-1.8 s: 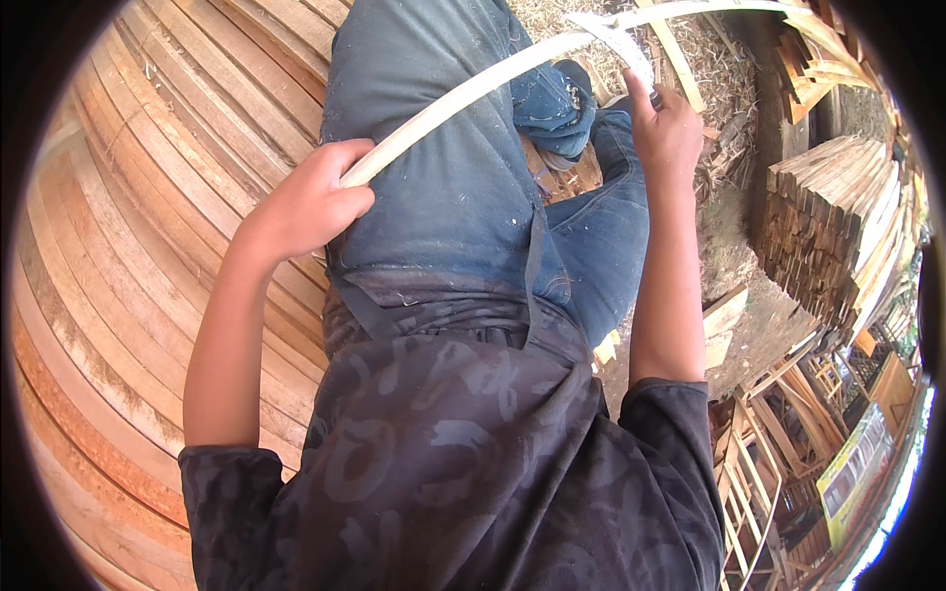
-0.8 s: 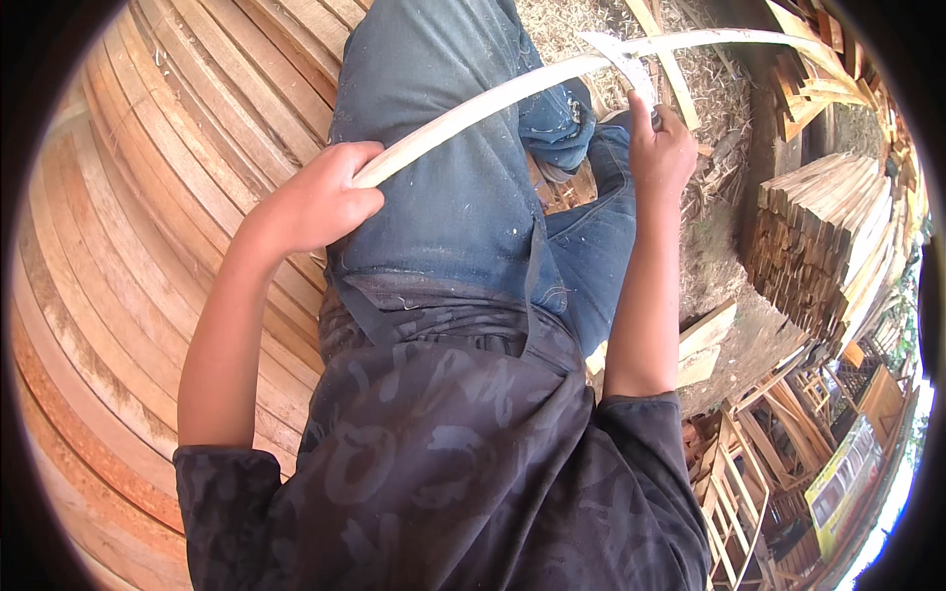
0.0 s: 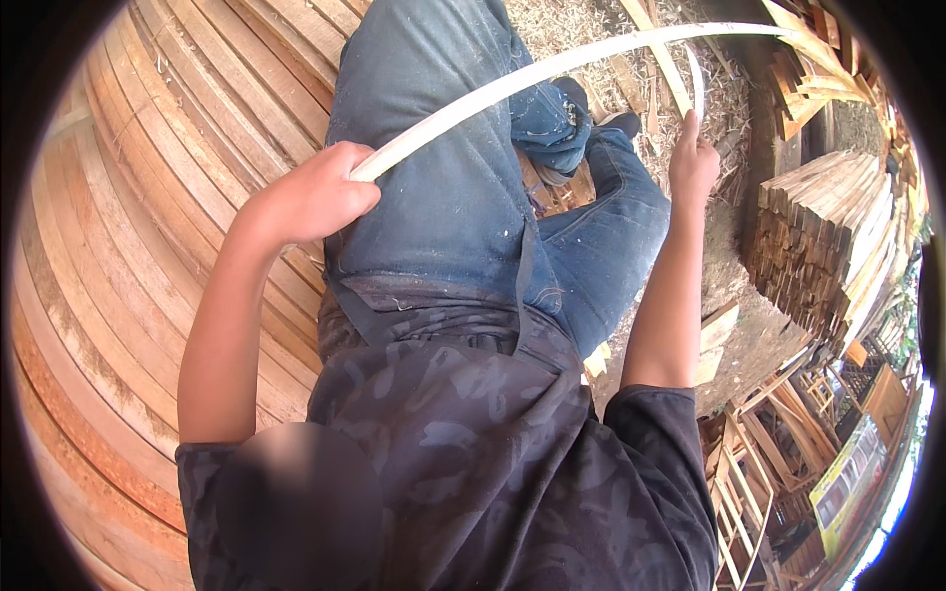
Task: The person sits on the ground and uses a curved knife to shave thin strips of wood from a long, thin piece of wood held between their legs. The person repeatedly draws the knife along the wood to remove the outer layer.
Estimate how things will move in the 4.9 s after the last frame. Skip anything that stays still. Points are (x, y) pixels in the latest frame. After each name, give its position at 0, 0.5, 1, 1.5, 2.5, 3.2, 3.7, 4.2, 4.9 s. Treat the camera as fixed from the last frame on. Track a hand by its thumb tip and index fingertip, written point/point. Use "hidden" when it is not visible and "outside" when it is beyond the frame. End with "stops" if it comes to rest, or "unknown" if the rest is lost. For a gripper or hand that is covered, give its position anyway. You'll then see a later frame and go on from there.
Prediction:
long pale wooden slat: (544, 69) (508, 60) (492, 78) (516, 67) (520, 70) (551, 52) (537, 52) (534, 51) (540, 55)
curved knife with wooden handle: (698, 106) (525, 167) (512, 156) (612, 104) (558, 121) (601, 93) (586, 94) (708, 109) (663, 83)
left hand: (365, 191)/(355, 199) (374, 171)/(344, 192) (381, 177)/(347, 212) (395, 173)/(356, 199) (404, 173)/(361, 201) (407, 170)/(365, 197) stops
right hand: (685, 111)/(673, 152) (511, 182)/(529, 178) (506, 175)/(522, 149) (591, 117)/(606, 121) (580, 122)/(599, 123) (607, 98)/(619, 104) (581, 105)/(600, 110) (693, 108)/(699, 122) (652, 93)/(664, 102)

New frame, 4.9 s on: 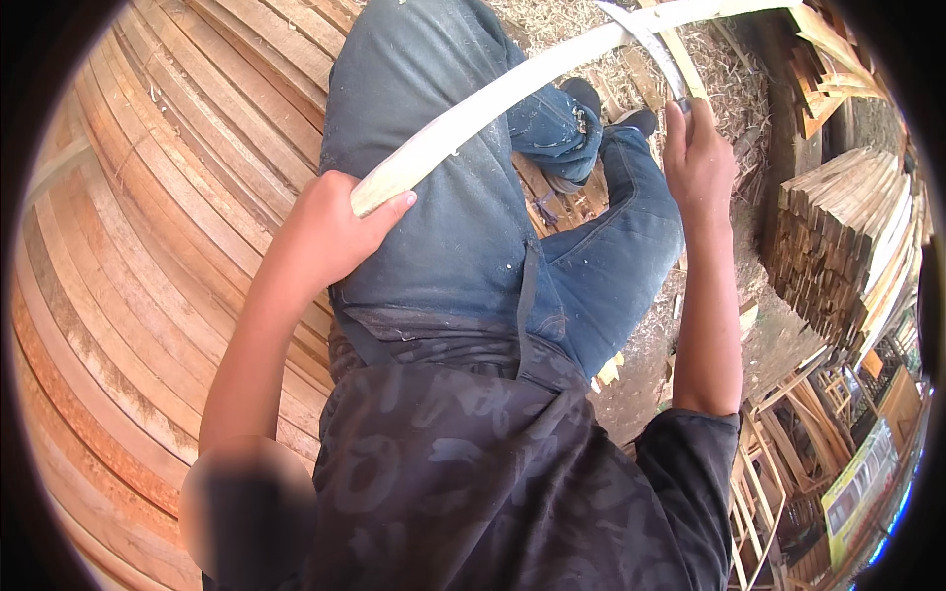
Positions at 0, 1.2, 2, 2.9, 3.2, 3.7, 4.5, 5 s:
long pale wooden slat: (541, 69) (547, 74) (591, 42) (625, 45) (598, 67) (594, 71) (612, 80) (610, 80)
curved knife with wooden handle: (678, 93) (644, 100) (678, 123) (612, 156) (677, 107) (669, 109) (661, 159) (678, 132)
left hand: (407, 198)/(366, 229) (413, 195)/(373, 222) (408, 197)/(369, 224) (398, 200)/(363, 218) (410, 203)/(370, 219) (415, 200)/(371, 220) (407, 217)/(371, 222) (416, 221)/(375, 223)
right hand: (666, 105)/(680, 114) (639, 114)/(657, 125) (675, 138)/(681, 150) (601, 170)/(612, 172) (663, 121)/(680, 142) (651, 125)/(671, 149) (662, 168)/(665, 190) (662, 144)/(680, 171)

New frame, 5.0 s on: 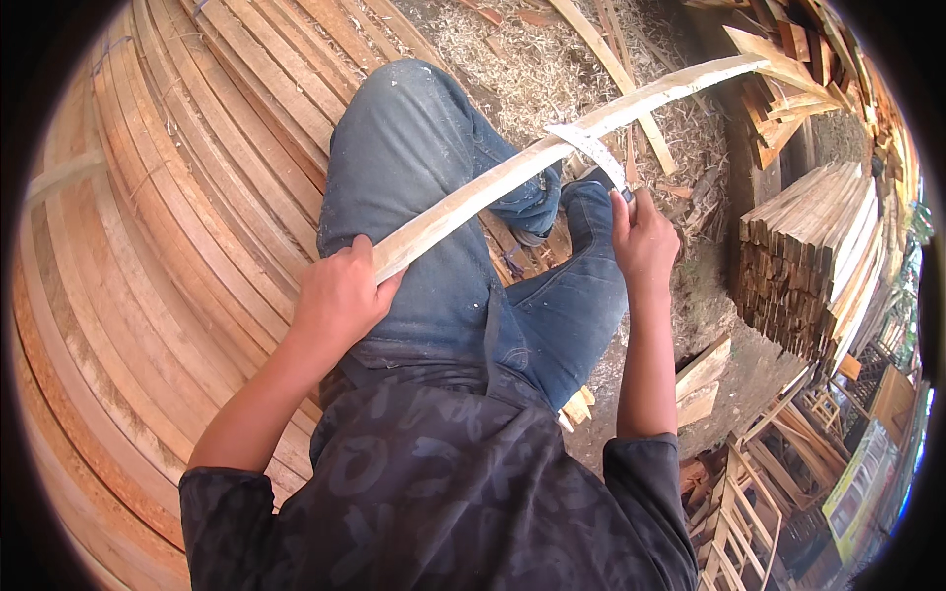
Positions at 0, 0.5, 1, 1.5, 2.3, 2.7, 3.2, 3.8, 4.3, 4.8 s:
long pale wooden slat: (559, 145) (554, 154) (557, 151) (552, 149) (514, 163) (517, 158) (505, 161) (501, 154) (503, 151) (509, 149)
curved knife with wooden handle: (621, 183) (575, 203) (673, 174) (631, 187) (526, 272) (503, 253) (543, 237) (492, 226) (559, 226) (526, 212)
left hand: (398, 269)/(364, 269) (400, 264)/(362, 269) (404, 264)/(364, 268) (403, 263)/(362, 268) (377, 279)/(355, 276) (382, 274)/(359, 272) (385, 273)/(361, 276) (385, 266)/(365, 270) stops
right hand: (607, 195)/(625, 217) (585, 204)/(606, 222) (656, 182)/(660, 209) (633, 202)/(625, 227) (515, 280)/(524, 293) (485, 260)/(522, 269) (541, 237)/(566, 256) (478, 235)/(515, 244) (547, 233)/(565, 249) (509, 218)/(546, 229)

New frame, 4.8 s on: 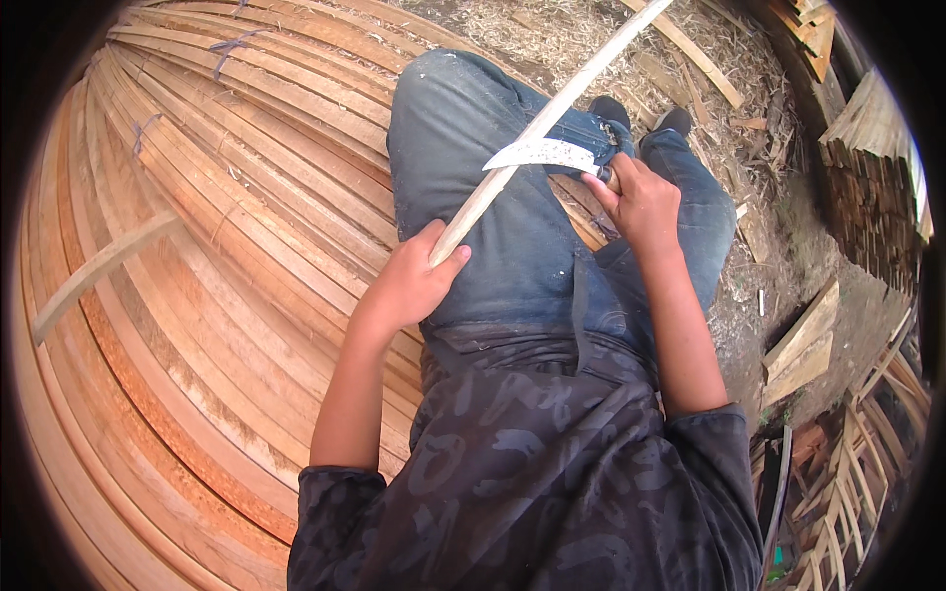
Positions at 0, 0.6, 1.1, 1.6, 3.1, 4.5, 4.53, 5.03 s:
long pale wooden slat: (556, 108) (553, 107) (561, 104) (597, 83) (580, 104) (567, 108) stops
curved knife with wooden handle: (594, 167) (623, 175) (734, 129) (674, 194) (618, 183) (630, 161) (632, 160) (698, 148)
left hand: (467, 246)/(446, 253) (466, 246)/(445, 255) (467, 247)/(442, 252) (480, 268)/(434, 257) (492, 266)/(451, 255) (479, 267)/(458, 235) stops
right hand: (579, 177)/(619, 180) (615, 180)/(641, 199) (723, 135)/(720, 169) (668, 198)/(675, 224) (604, 190)/(646, 202) (613, 169)/(650, 182) (614, 167)/(650, 181) (683, 161)/(701, 201)

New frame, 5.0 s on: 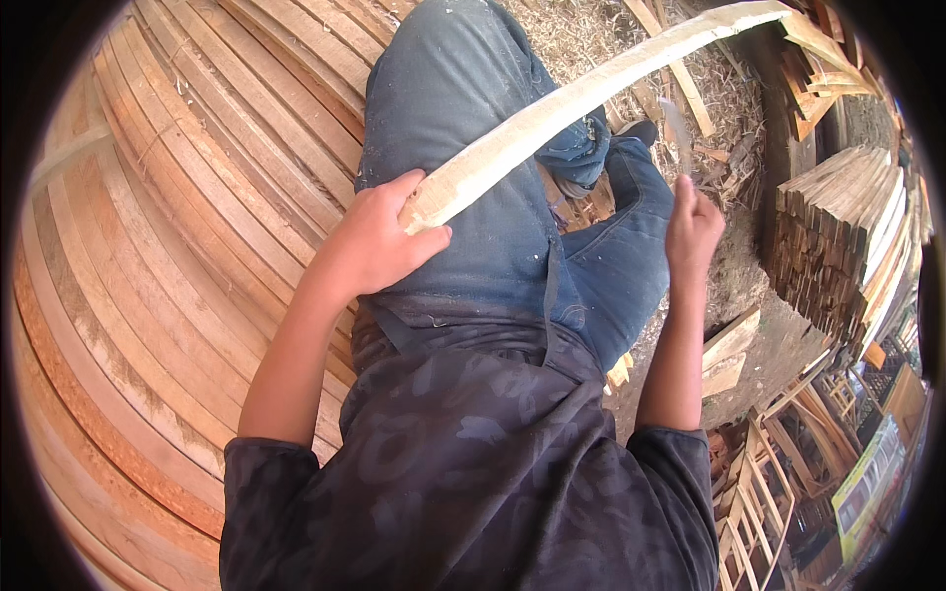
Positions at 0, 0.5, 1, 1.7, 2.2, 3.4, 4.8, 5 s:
long pale wooden slat: (579, 96) (570, 87) (558, 94) (558, 87) (563, 91) (561, 99) (678, 93) (671, 80)
curved knife with wooden handle: (686, 167) (626, 133) (590, 163) (714, 144) (620, 119) (695, 241) (646, 210) (646, 208)
left hand: (445, 231)/(427, 187) (442, 220)/(440, 193) (437, 221)/(437, 194) (446, 213)/(438, 199) (447, 227)/(418, 202) (416, 244)/(375, 229) (388, 258)/(384, 229) (394, 248)/(383, 217)
right hand: (671, 174)/(672, 215) (627, 126)/(647, 162) (585, 167)/(619, 199) (703, 146)/(689, 177) (628, 123)/(654, 161) (694, 237)/(677, 270) (632, 210)/(635, 233) (632, 207)/(634, 231)

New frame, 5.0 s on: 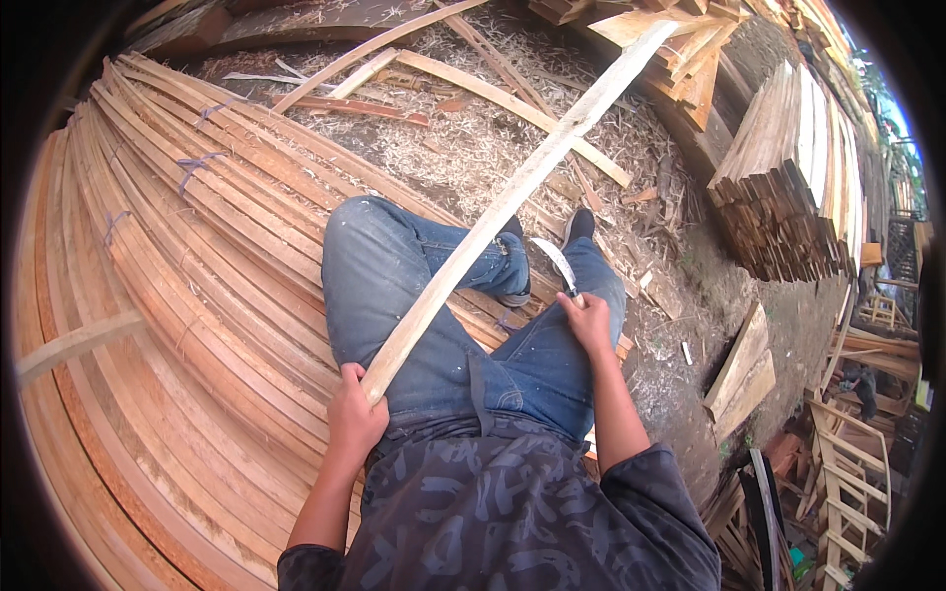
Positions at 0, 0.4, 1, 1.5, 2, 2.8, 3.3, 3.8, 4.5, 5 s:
long pale wooden slat: (525, 180) (468, 181) (478, 200) (469, 210) (469, 213) (478, 226) (476, 223) (478, 232) (474, 235) (472, 239)
curved knife with wooden handle: (572, 288) (574, 289) (505, 277) (502, 277) (526, 235) (545, 220) (563, 220) (531, 291) (527, 302) (517, 304)
left hand: (374, 393)/(359, 373) (380, 380)/(364, 369) (393, 382)/(371, 363) (391, 382)/(375, 360) (391, 379)/(375, 359) (393, 377)/(376, 356) (389, 376)/(372, 354) stops
right hand: (559, 294)/(572, 312) (557, 295)/(572, 316) (510, 284)/(520, 288) (507, 280)/(515, 284) (519, 253)/(530, 257) (525, 244)/(533, 253) (550, 237)/(556, 256) (528, 317)/(488, 313) (539, 318)/(473, 289) (536, 319)/(468, 306)

